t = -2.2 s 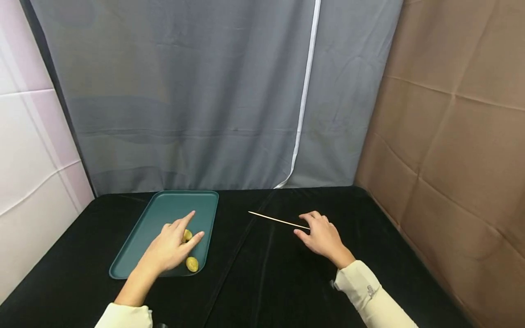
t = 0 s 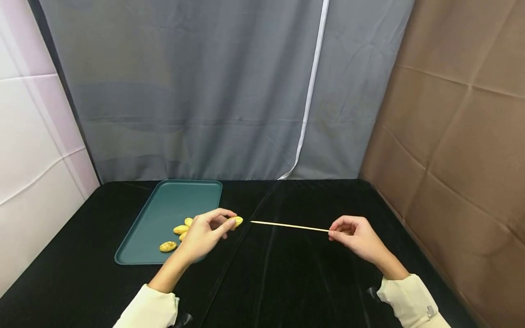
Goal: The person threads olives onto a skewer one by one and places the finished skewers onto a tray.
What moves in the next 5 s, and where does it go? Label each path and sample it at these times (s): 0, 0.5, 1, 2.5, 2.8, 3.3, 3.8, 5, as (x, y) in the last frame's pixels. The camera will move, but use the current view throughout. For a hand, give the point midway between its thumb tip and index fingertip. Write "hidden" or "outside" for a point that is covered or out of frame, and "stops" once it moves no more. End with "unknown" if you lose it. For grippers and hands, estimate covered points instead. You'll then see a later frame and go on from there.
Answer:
wooden skewer: (305, 228) (300, 225) (300, 228) (298, 231) (295, 229) (294, 230) (293, 229) (288, 229)
yellow-green olive: (236, 221) (236, 221) (240, 226) (239, 222) (237, 217) (240, 223) (244, 223) (250, 226)
left hand: (226, 219) (229, 222) (231, 227) (231, 222) (231, 218) (232, 223) (236, 222) (243, 225)
right hand: (317, 232) (313, 229) (311, 231) (311, 235) (307, 234) (305, 234) (305, 234) (300, 234)

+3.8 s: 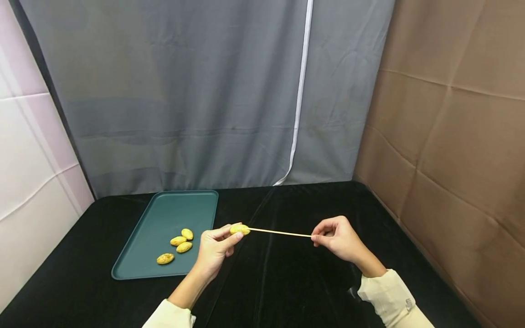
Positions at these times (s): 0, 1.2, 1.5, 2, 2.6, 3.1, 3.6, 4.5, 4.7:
wooden skewer: (290, 233) (285, 233) (283, 234) (280, 235) (275, 234) (272, 233) (270, 231) (267, 230) (265, 230)
yellow-green olive: (240, 230) (247, 233) (248, 233) (250, 234) (251, 234) (254, 233) (256, 231) (260, 232) (262, 231)
left hand: (232, 229) (239, 232) (241, 232) (242, 234) (245, 233) (245, 233) (248, 232) (252, 231) (253, 231)
right hand: (301, 237) (296, 237) (294, 237) (292, 237) (288, 235) (284, 235) (283, 235) (279, 232) (278, 232)

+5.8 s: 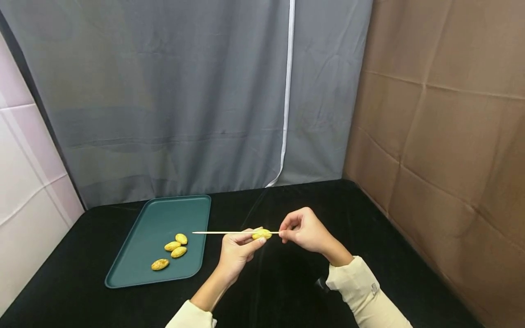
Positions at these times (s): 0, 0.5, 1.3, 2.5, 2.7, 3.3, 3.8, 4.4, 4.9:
wooden skewer: (256, 232) (254, 233) (251, 235) (239, 229) (238, 230) (236, 232) stops

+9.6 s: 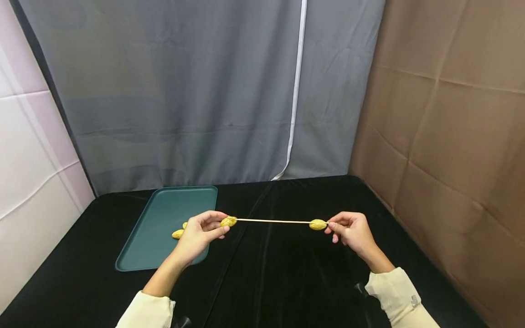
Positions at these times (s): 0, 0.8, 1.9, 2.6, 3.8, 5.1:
wooden skewer: (292, 221) (292, 223) (290, 225) (287, 224) (281, 224) (272, 222)
yellow-green olive: (318, 224) (318, 225) (316, 229) (313, 228) (307, 229) (299, 227)
yellow olive with brown spots: (229, 221) (228, 222) (233, 222) (235, 223) (237, 221) (241, 221)
left hand: (218, 223) (218, 223) (224, 220) (224, 222) (227, 220) (230, 220)
right hand: (315, 223) (316, 224) (314, 228) (311, 227) (305, 227) (297, 226)

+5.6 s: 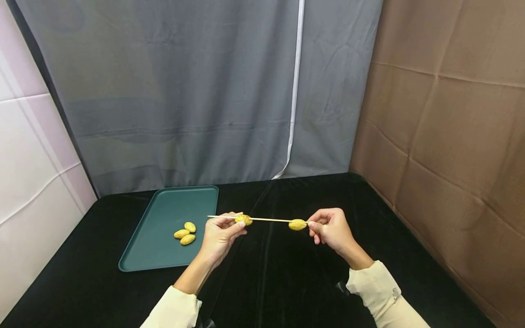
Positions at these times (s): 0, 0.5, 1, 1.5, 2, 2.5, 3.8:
wooden skewer: (270, 220) (267, 219) (266, 219) (266, 219) (266, 219) (263, 220) (252, 219)
yellow-green olive: (298, 224) (295, 225) (295, 224) (295, 223) (295, 223) (292, 224) (282, 220)
yellow olive with brown spots: (244, 220) (246, 220) (249, 221) (253, 221) (257, 221) stops
left hand: (233, 219) (236, 220) (239, 220) (244, 219) stops
right hand: (295, 224) (293, 224) (293, 223) (293, 222) (293, 222) (291, 222) (280, 217)

